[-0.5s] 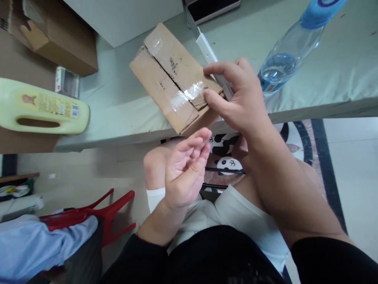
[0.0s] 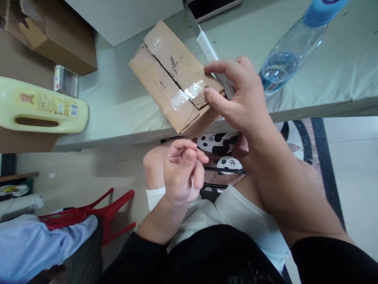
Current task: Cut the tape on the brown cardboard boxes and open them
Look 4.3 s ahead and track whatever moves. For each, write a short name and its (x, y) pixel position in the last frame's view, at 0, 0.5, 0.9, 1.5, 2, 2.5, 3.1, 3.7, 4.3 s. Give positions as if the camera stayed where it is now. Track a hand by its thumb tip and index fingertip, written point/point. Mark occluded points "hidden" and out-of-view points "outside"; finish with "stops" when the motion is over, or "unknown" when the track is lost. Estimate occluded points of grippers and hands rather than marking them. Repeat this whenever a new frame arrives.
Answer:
small taped brown cardboard box with black print: (175, 77) (175, 77) (175, 77) (182, 72) (180, 72) (180, 72) (180, 71) (180, 75) (158, 92)
white utility knife: (209, 52) (209, 52) (209, 52) (267, 13) (257, 74) (244, 95) (242, 95) (272, 104) (229, 82)
left hand: (195, 149)/(198, 147) (208, 156)/(212, 155) (166, 143)/(177, 150) (177, 92)/(189, 82) (171, 91)/(186, 96) (169, 90)/(185, 96) (174, 95)/(188, 98) (173, 98)/(185, 101) (124, 130)/(136, 124)
right hand: (206, 93)/(202, 73) (205, 93)/(202, 73) (208, 88)/(206, 70) (246, 51)/outside (232, 59)/(220, 77) (221, 86)/(215, 97) (215, 82)/(214, 96) (235, 86)/(230, 106) (217, 91)/(221, 74)

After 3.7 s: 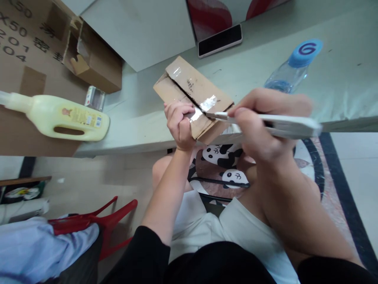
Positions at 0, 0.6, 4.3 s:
small taped brown cardboard box with black print: (194, 98) (173, 109) hidden
white utility knife: (266, 124) (233, 101) (211, 99)
left hand: (187, 115)/(196, 117) (143, 139)/(152, 135) (143, 91)/(144, 98)
right hand: (236, 110)/(233, 124) (223, 109)/(226, 95) outside

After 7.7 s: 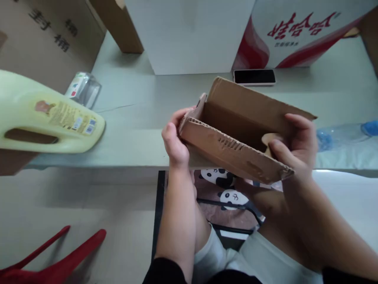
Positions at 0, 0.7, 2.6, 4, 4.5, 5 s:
white utility knife: (270, 136) (270, 136) (270, 136) (333, 110) (350, 178) (326, 190)
brown cardboard box with tabbed inner flaps: (242, 133) (351, 116) (311, 135) (267, 132) (280, 134) (282, 134)
left hand: (163, 115)/(190, 113) (203, 130)/(197, 136) (206, 118)/(204, 98) (208, 119)/(212, 113) (220, 120)/(214, 115) (222, 123)/(216, 116)
right hand: (267, 143)/(283, 117) (280, 144)/(294, 125) (283, 168)/(262, 145) (353, 126)/(336, 104) (304, 159)/(306, 165) (295, 166)/(300, 174)

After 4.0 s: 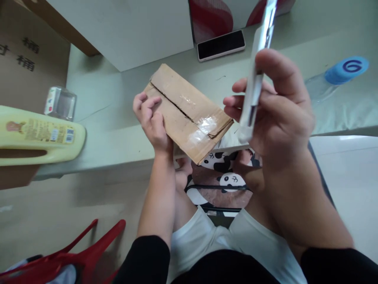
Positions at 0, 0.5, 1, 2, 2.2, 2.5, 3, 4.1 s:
white utility knife: (258, 71) (275, 149) (258, 165) (266, 171) (262, 170) (256, 168) (267, 177) (267, 173)
left hand: (153, 109)/(160, 102) (156, 109)/(161, 103) (159, 111)/(163, 104) (162, 109)/(166, 108) (163, 113)/(166, 108) (159, 107)/(164, 108) (161, 106)/(162, 111) (170, 105)/(168, 108)
right hand: (262, 87)/(248, 63) (229, 136)/(229, 142) (227, 145)/(229, 153) (233, 153)/(241, 160) (229, 151)/(232, 156) (226, 150)/(230, 155) (224, 160)/(229, 157) (222, 167)/(229, 165)

